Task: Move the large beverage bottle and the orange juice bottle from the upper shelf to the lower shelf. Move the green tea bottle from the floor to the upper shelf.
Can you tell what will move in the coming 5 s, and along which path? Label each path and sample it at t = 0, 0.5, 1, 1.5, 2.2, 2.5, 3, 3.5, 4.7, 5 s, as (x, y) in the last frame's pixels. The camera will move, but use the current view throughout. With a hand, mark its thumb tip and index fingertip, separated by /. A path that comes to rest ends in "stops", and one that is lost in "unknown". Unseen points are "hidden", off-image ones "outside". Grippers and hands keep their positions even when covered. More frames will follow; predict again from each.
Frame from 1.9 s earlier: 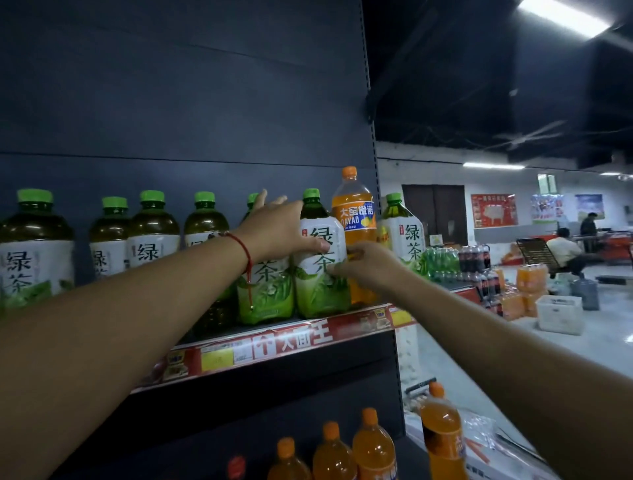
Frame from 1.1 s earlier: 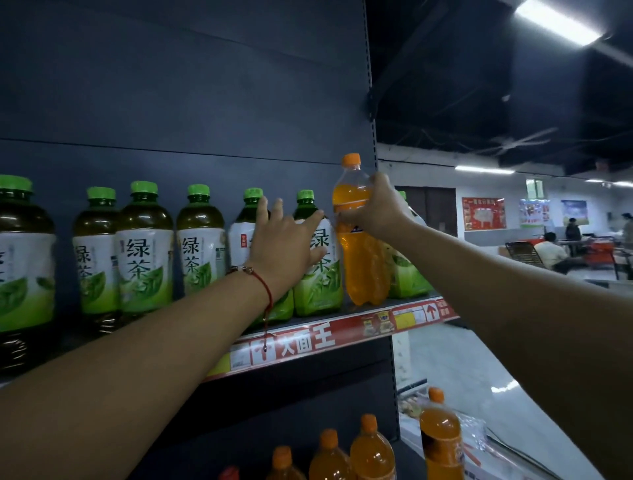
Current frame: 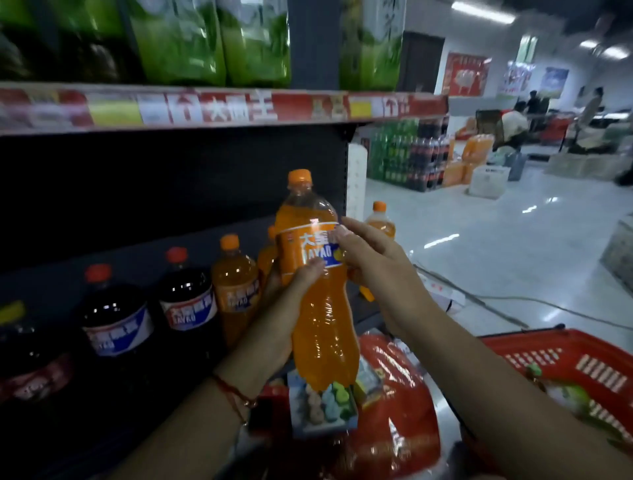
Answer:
orange soda bottle: (315, 282) (305, 337) (326, 358) (362, 321) (354, 265) (346, 263) (343, 284) stops
left hand: (336, 259)/(322, 252) (313, 326)/(307, 317) (343, 357)/(313, 326) (375, 325)/(349, 290) (332, 275)/(321, 228) (330, 276)/(317, 229) (366, 254)/(330, 252) unknown
right hand: (337, 228)/(336, 216) (303, 374)/(312, 338) (330, 407)/(339, 352) (354, 370)/(363, 328) (347, 294)/(361, 273) (339, 289)/(357, 265) (398, 236)/(383, 213) (342, 53)/(217, 64) unknown

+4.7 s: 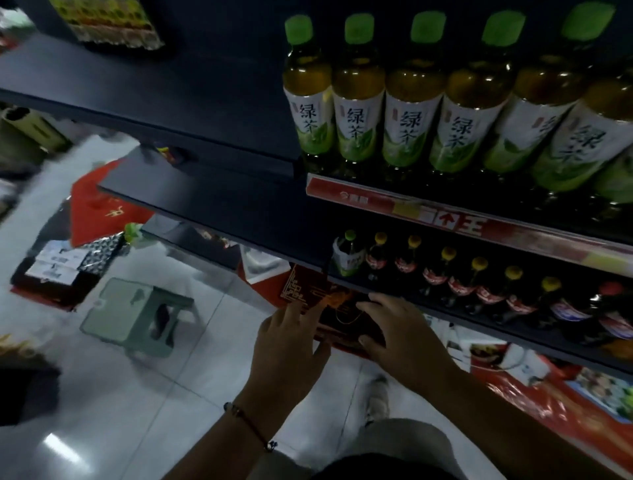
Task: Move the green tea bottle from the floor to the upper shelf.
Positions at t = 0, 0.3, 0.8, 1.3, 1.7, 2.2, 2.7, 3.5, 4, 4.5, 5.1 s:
large green tea bottle: (347, 255) (347, 255) (349, 251) (346, 257) (316, 325) (272, 417) outside hidden hidden hidden outside
left hand: (331, 345)/(322, 310) (309, 313)/(308, 287) (342, 280)/(332, 241) (338, 273)/(336, 255) (297, 304)/(316, 311) (218, 431)/(248, 380) outside unknown
right hand: (362, 333)/(359, 299) (344, 325)/(351, 299) (348, 294)/(357, 274) (333, 284)/(341, 271) (301, 332)/(321, 318) (242, 460)/(249, 425) outside unknown

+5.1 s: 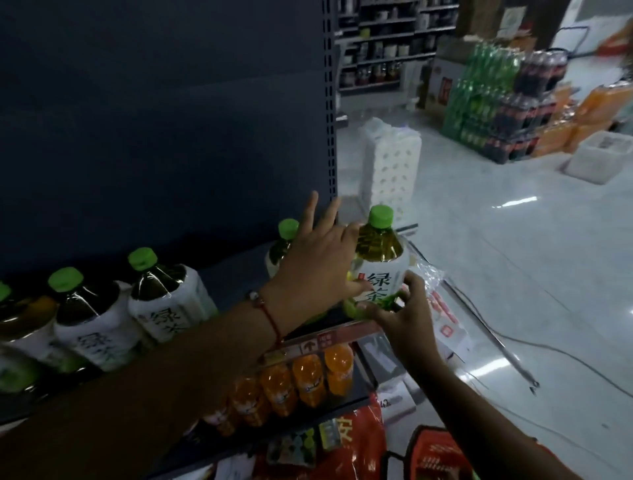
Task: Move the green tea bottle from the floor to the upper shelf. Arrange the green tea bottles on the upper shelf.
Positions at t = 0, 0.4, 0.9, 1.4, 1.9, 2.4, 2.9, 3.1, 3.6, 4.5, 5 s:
large green tea bottle: (284, 257) (274, 266) (295, 279) stops
large green tea bottle: (377, 265) (346, 263) (347, 265) (347, 265) hidden hidden hidden hidden hidden hidden hidden
left hand: (378, 285)/(356, 224) (347, 282)/(317, 230) (293, 401)/(274, 366) outside outside outside outside outside outside outside outside
right hand: (365, 309)/(387, 275) (347, 300)/(362, 271) (352, 359)/(344, 318) outside/(173, 450) outside outside outside outside outside outside outside

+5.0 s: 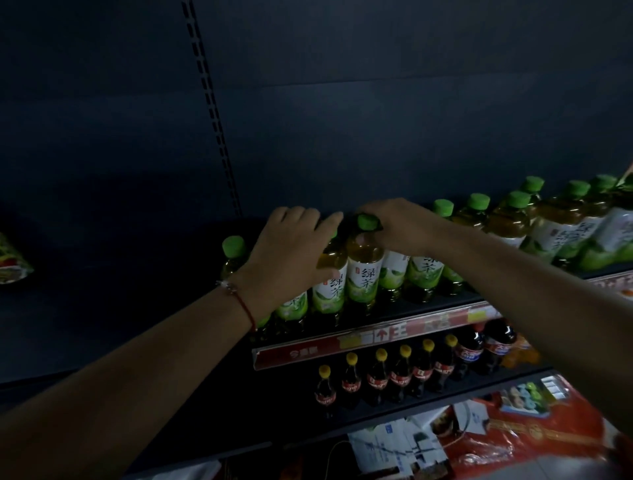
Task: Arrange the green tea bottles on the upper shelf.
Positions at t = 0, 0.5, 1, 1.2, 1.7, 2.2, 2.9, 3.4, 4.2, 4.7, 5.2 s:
small green tea bottle: (329, 279) (336, 262) (336, 262) (336, 262) (336, 262) (336, 262) (336, 262) (336, 262) (336, 262) (336, 262) hidden
small green tea bottle: (394, 267) (394, 267) (399, 253) (402, 256) (404, 260) (407, 264) (396, 256) stops
small green tea bottle: (428, 259) (428, 259) (428, 259) (428, 259) (433, 254) (436, 254) (437, 259) (435, 248) stops
small green tea bottle: (467, 233) (467, 233) (467, 233) (467, 233) (467, 233) (467, 233) (476, 243) (483, 242) (486, 226) stops
small green tea bottle: (506, 228) (506, 228) (506, 228) (506, 228) (506, 228) (506, 228) (506, 228) (522, 233) (521, 239) (521, 238) (521, 231)
small green tea bottle: (530, 198) (530, 198) (530, 198) (530, 198) (530, 198) (530, 198) (530, 198) (530, 198) (528, 226) (537, 232) (535, 241)
small green tea bottle: (556, 226) (556, 226) (556, 226) (556, 226) (556, 226) (556, 226) (556, 226) (556, 226) (556, 226) (556, 226) (571, 244)
left hand: (341, 273)/(336, 207) (370, 267)/(360, 202) (376, 262)/(368, 200) (377, 262)/(370, 200) (425, 256)/(413, 193) (431, 255)/(419, 192) (448, 258)/(438, 207) (490, 240)/(478, 193) (519, 245)/(511, 196) (520, 243)/(512, 192) (558, 234)/(556, 181)
right hand: (357, 239)/(350, 214) (385, 206)/(380, 184) (394, 224)/(388, 213) (396, 229)/(392, 218) (437, 225)/(421, 191) (449, 230)/(425, 196) (473, 216)/(453, 194) (524, 214)/(508, 200) (536, 205)/(514, 196) (551, 213)/(526, 202) (574, 206)/(586, 185)

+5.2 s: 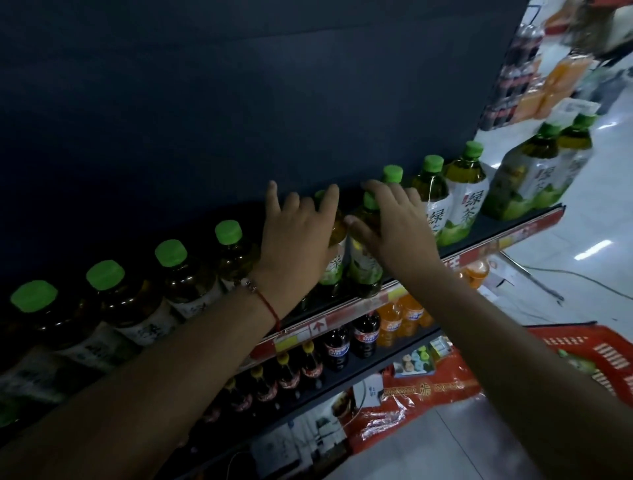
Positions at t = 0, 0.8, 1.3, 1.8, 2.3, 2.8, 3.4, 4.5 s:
large green tea bottle: (431, 200) (431, 200) (431, 200) (431, 200) (431, 200) (431, 200) (431, 200) (453, 194)
small green tea bottle: (290, 255) (287, 240) stops
small green tea bottle: (332, 252) (334, 267) (334, 267) (334, 267) (334, 267) (331, 249) (334, 250) (338, 243)
small green tea bottle: (366, 252) (377, 235) (374, 228) (373, 229) (371, 230) (369, 230) stops
small green tea bottle: (394, 188) (394, 188) (410, 208) (414, 209) (411, 215) (409, 223) (400, 217) (392, 211)
left hand: (341, 248)/(329, 184) (382, 240)/(361, 168) (383, 228)/(363, 169) (377, 233)/(358, 170) (374, 236)/(355, 173) (337, 205)/(328, 179) (344, 250)/(332, 195) (456, 196)/(443, 136)
right hand: (350, 214)/(368, 184) (393, 181)/(386, 138) (402, 188)/(390, 159) (402, 190)/(386, 161) (402, 190)/(387, 157) (367, 197)/(351, 179) (396, 204)/(390, 169) (482, 169)/(477, 126)

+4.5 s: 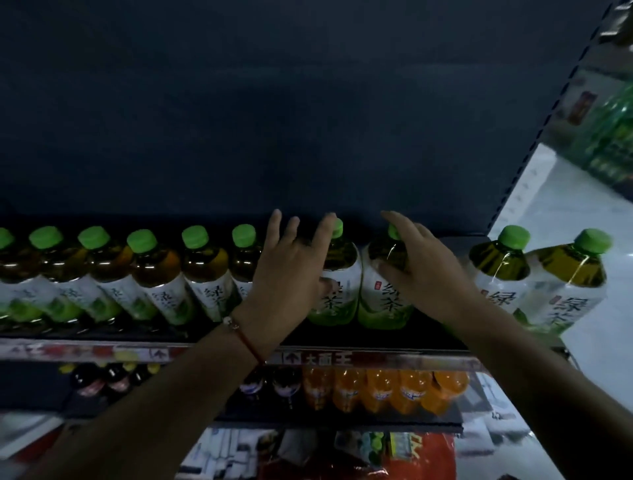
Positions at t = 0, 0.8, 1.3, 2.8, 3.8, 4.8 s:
large green tea bottle: (386, 277) (387, 280) (378, 287) (365, 272) stops
large green tea bottle: (334, 277) (322, 287) (328, 288) stops
large green tea bottle: (497, 277) (497, 277) (497, 277) (437, 282) (425, 283) (432, 269)
large green tea bottle: (562, 287) (562, 287) (562, 287) (540, 296) (502, 289) (504, 275)
left hand: (338, 281)/(327, 206) (318, 293)/(309, 217) (342, 306)/(349, 230) (462, 298)/(457, 250) (435, 290)/(460, 249) (428, 456)/(423, 406)
right hand: (376, 261)/(385, 206) (376, 265)/(401, 208) (374, 268)/(405, 209) (551, 247)/(565, 204) (528, 267)/(538, 241) (461, 463)/(466, 414)

